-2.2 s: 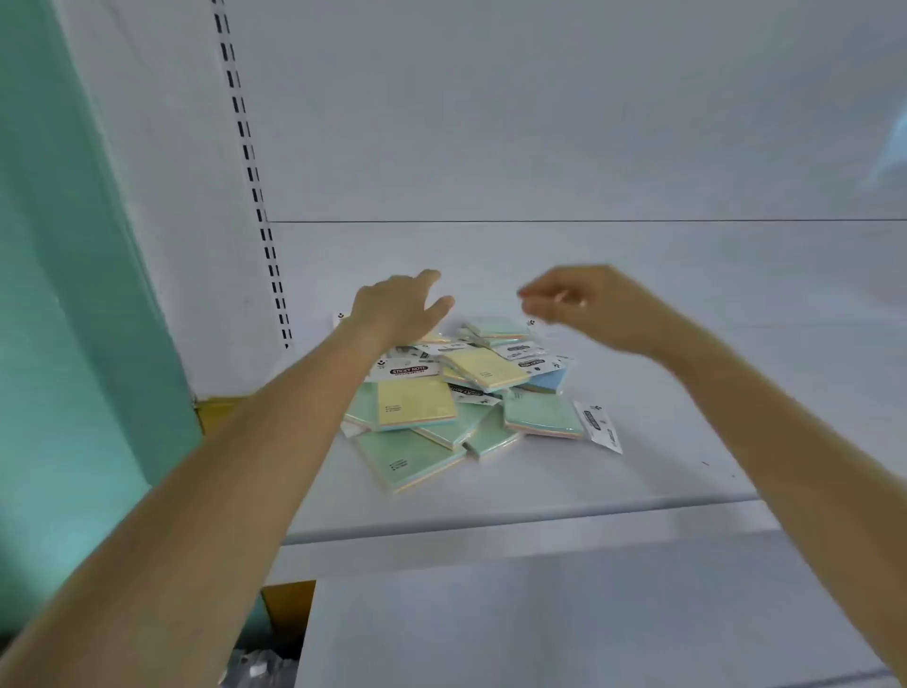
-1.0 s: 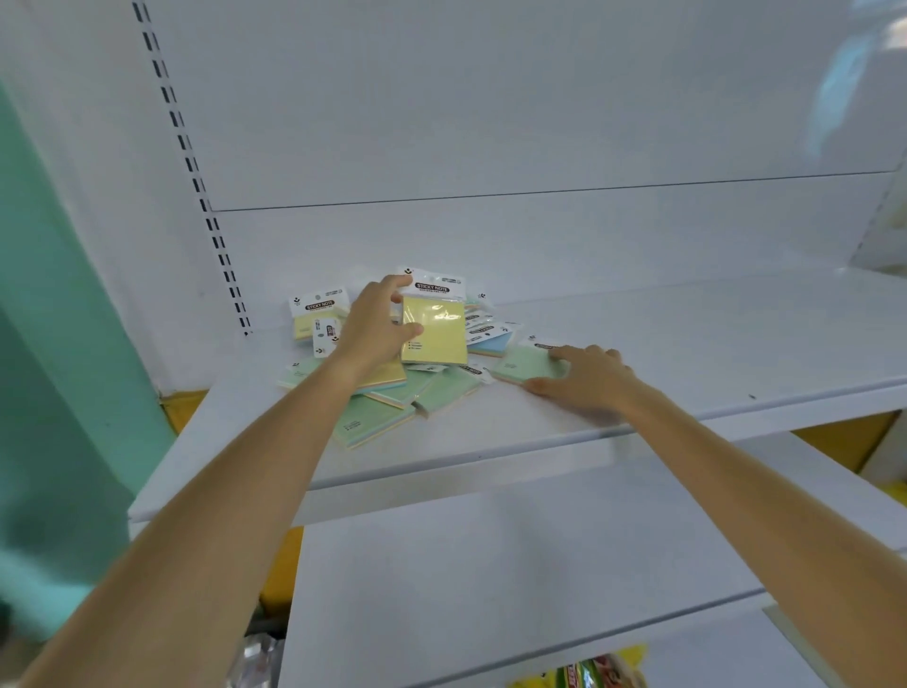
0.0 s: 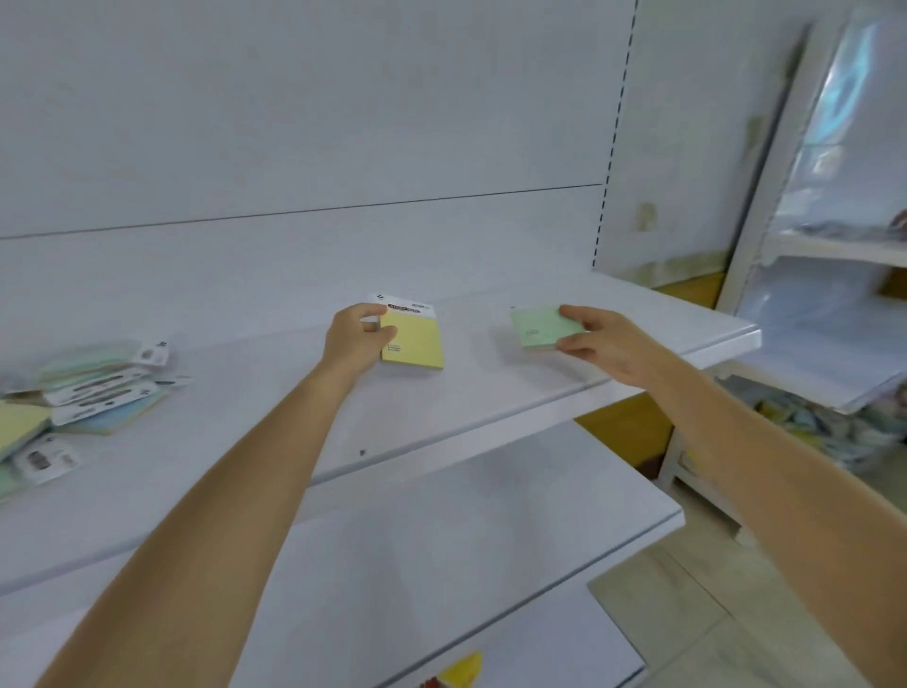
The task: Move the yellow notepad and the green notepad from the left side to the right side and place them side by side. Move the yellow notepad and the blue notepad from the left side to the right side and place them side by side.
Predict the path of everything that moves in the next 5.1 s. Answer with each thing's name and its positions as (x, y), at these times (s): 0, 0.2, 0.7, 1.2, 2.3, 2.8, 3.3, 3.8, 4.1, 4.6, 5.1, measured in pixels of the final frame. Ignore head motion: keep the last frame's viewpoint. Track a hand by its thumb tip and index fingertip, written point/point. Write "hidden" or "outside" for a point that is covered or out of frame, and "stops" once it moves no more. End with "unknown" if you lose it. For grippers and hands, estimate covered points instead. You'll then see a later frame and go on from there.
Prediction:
yellow notepad: (411, 335) (447, 306) (527, 271) (544, 293) stops
green notepad: (544, 326) (590, 293) (609, 254) (598, 280) stops
yellow notepad: (17, 426) (17, 426) (17, 426) (17, 426) (17, 426) (17, 426) (17, 426) outside outside outside (111, 358)
blue notepad: (113, 414) (113, 414) (113, 414) (113, 414) (113, 414) (113, 414) (113, 414) (116, 413) (156, 414) (184, 409) (304, 385)
left hand: (394, 330)/(388, 314) (431, 300)/(424, 287) (510, 271)/(500, 261) (540, 298)/(521, 298) (537, 284)/(517, 270) (292, 324)/(263, 305) outside outside outside outside (83, 374)/(90, 331)
right hand: (559, 349)/(556, 314) (605, 312)/(600, 283) (626, 271)/(614, 248) (606, 280)/(602, 274) (590, 272)/(581, 255) (408, 348)/(386, 332) (161, 415)/(146, 397) (86, 427)/(112, 375) (164, 430)/(156, 391) (168, 418)/(177, 379) (324, 378)/(302, 362)

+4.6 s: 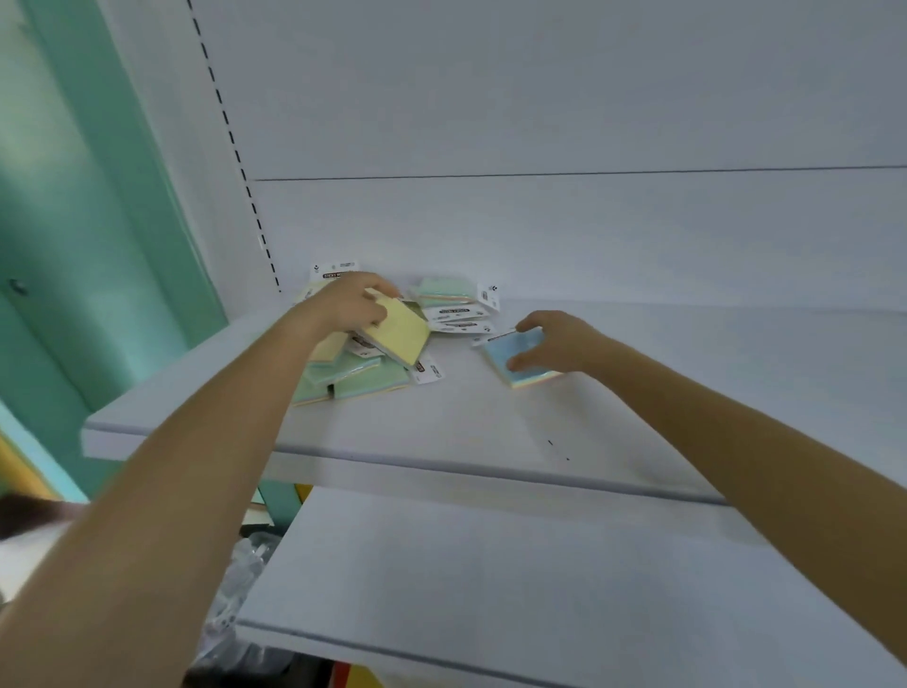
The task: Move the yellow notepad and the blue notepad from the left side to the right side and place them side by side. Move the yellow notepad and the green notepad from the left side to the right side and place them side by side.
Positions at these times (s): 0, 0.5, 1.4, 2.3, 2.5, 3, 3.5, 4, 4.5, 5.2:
yellow notepad: (395, 329) (481, 295) outside outside outside stops
blue notepad: (516, 356) (641, 374) outside outside outside (885, 334) (849, 331) (838, 330) stops
yellow notepad: hidden hidden hidden hidden hidden hidden hidden hidden (427, 321) (396, 324)
left hand: (377, 315)/(402, 296) (464, 304)/(472, 267) outside outside outside (801, 350)/(759, 329) (800, 348)/(757, 331) (792, 342)/(750, 322) (573, 284)/(555, 264) (395, 338)/(392, 320)
right hand: (507, 361)/(515, 327) (671, 374)/(645, 347) outside outside outside outside/(904, 338) (884, 346)/(860, 331) (895, 323)/(873, 302) (661, 332)/(635, 318) (481, 334)/(486, 357)

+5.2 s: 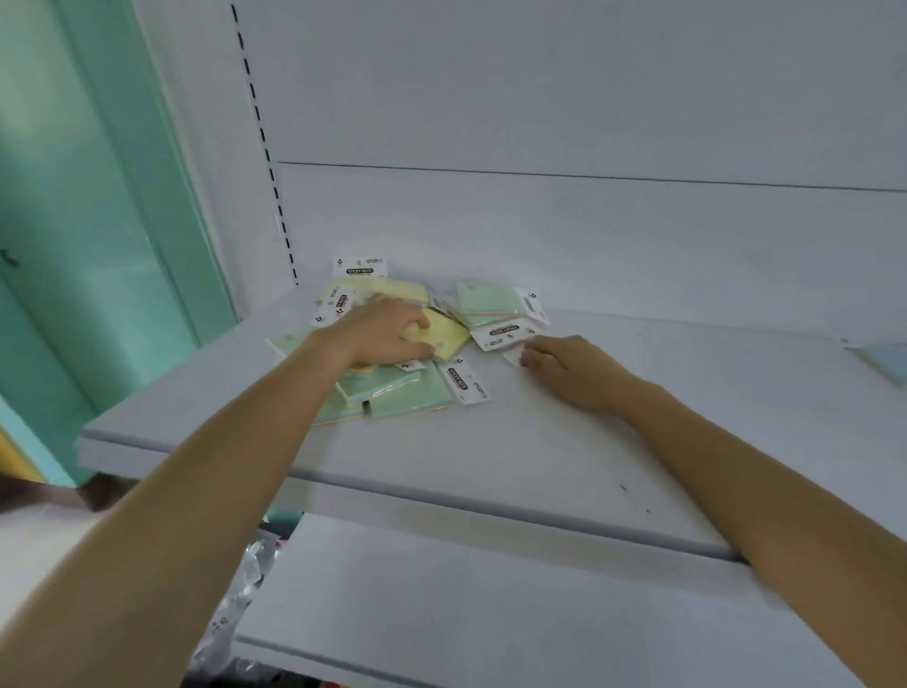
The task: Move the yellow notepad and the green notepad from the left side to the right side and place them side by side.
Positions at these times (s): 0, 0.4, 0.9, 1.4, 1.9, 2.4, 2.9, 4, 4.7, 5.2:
yellow notepad: (439, 335) (449, 337) (447, 344) (458, 341) (471, 351) (477, 349) (459, 273) outside outside outside
green notepad: hidden hidden (567, 345) (573, 341) (586, 341) (597, 330) (624, 300) outside outside outside
left hand: (432, 348)/(427, 326) (455, 351)/(451, 310) (464, 354)/(446, 316) (472, 348)/(475, 317) (471, 348)/(436, 342) (493, 357)/(462, 322) (419, 275)/(430, 242) outside outside outside
right hand: (529, 350)/(531, 375) (536, 360)/(538, 333) (606, 341)/(585, 315) (589, 350)/(590, 343) (602, 344)/(586, 332) (605, 351)/(607, 312) (663, 323)/(651, 283) outside outside outside

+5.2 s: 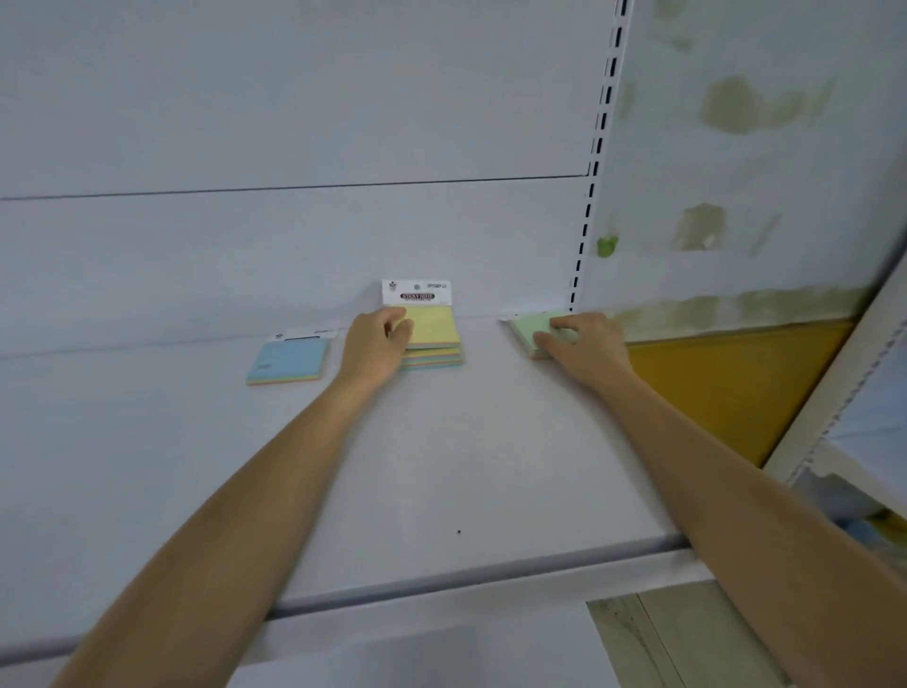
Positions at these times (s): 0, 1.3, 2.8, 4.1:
yellow notepad: (427, 322) (408, 331) stops
yellow notepad: outside outside outside (185, 317)
green notepad: hidden hidden outside (261, 452)
left hand: (405, 321)/(406, 314) outside outside (141, 324)/(162, 286)
right hand: (539, 332)/(552, 325) outside outside (290, 481)/(287, 420)

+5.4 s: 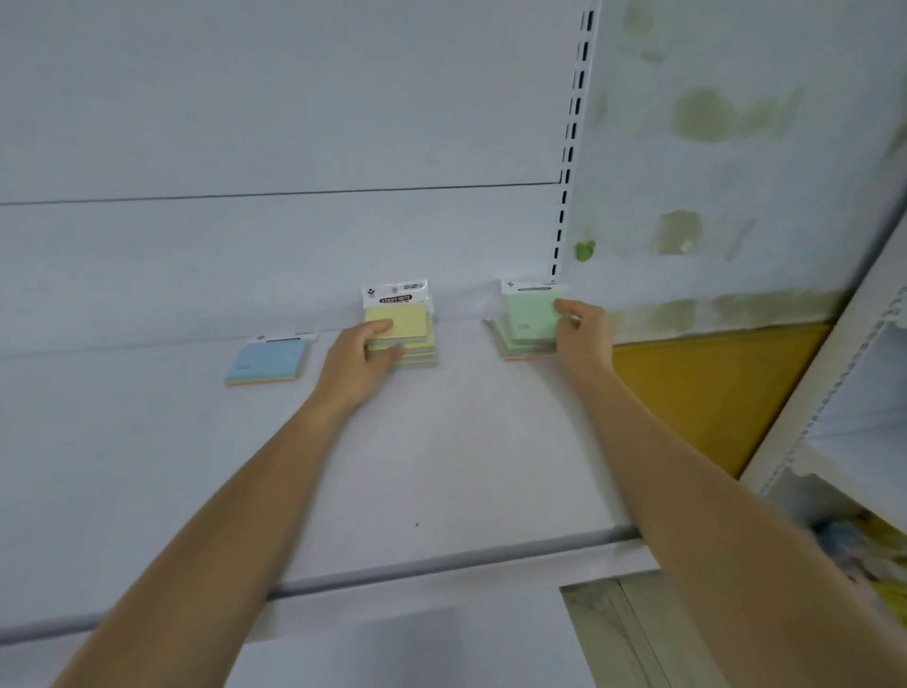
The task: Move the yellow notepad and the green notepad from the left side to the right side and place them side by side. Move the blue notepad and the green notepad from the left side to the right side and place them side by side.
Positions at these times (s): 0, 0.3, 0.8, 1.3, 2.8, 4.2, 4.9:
green notepad: (534, 312) (522, 321) (509, 324) stops
left hand: (402, 348)/(390, 325) (400, 346)/(391, 325) (392, 336)/(375, 302) outside outside outside outside
right hand: (572, 325)/(560, 306) (545, 327)/(537, 319) (507, 312)/(502, 294) (2, 463)/(13, 430) outside outside outside

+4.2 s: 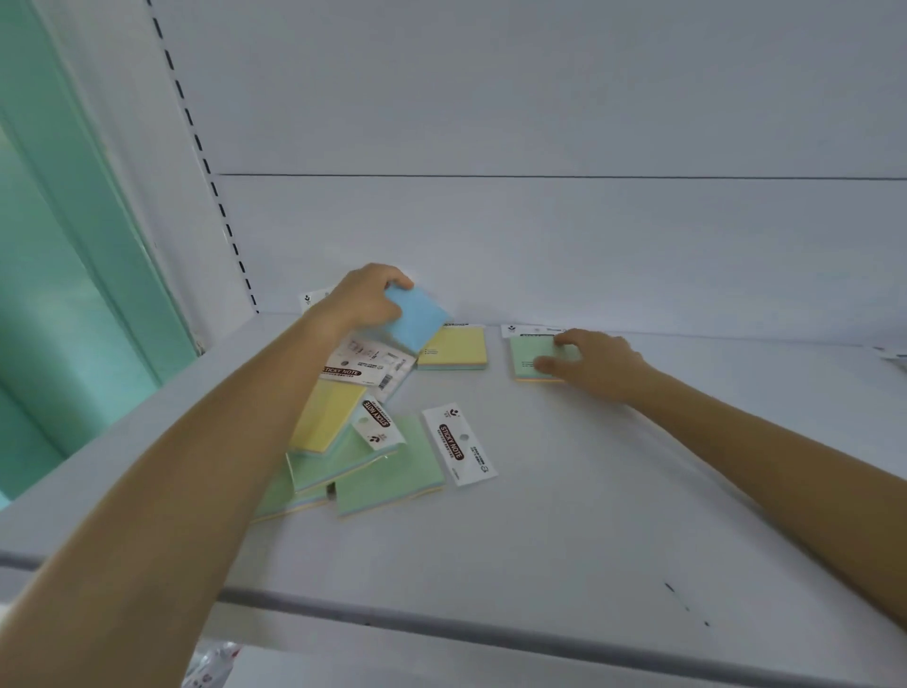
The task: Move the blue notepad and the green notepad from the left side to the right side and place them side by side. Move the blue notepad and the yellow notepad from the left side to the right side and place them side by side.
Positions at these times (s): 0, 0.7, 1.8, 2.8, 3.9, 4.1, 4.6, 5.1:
blue notepad: (412, 318) (570, 311) outside outside outside outside hidden hidden
green notepad: (539, 353) (722, 393) outside outside outside hidden hidden hidden
left hand: (395, 309)/(409, 280) (545, 307)/(549, 272) outside outside outside (700, 449)/(646, 404) (323, 373)/(310, 343) (370, 321)/(364, 338)
right hand: (538, 359)/(551, 339) (769, 410)/(752, 366) outside outside outside (809, 459)/(741, 411) (478, 387)/(457, 362) (466, 347)/(479, 370)

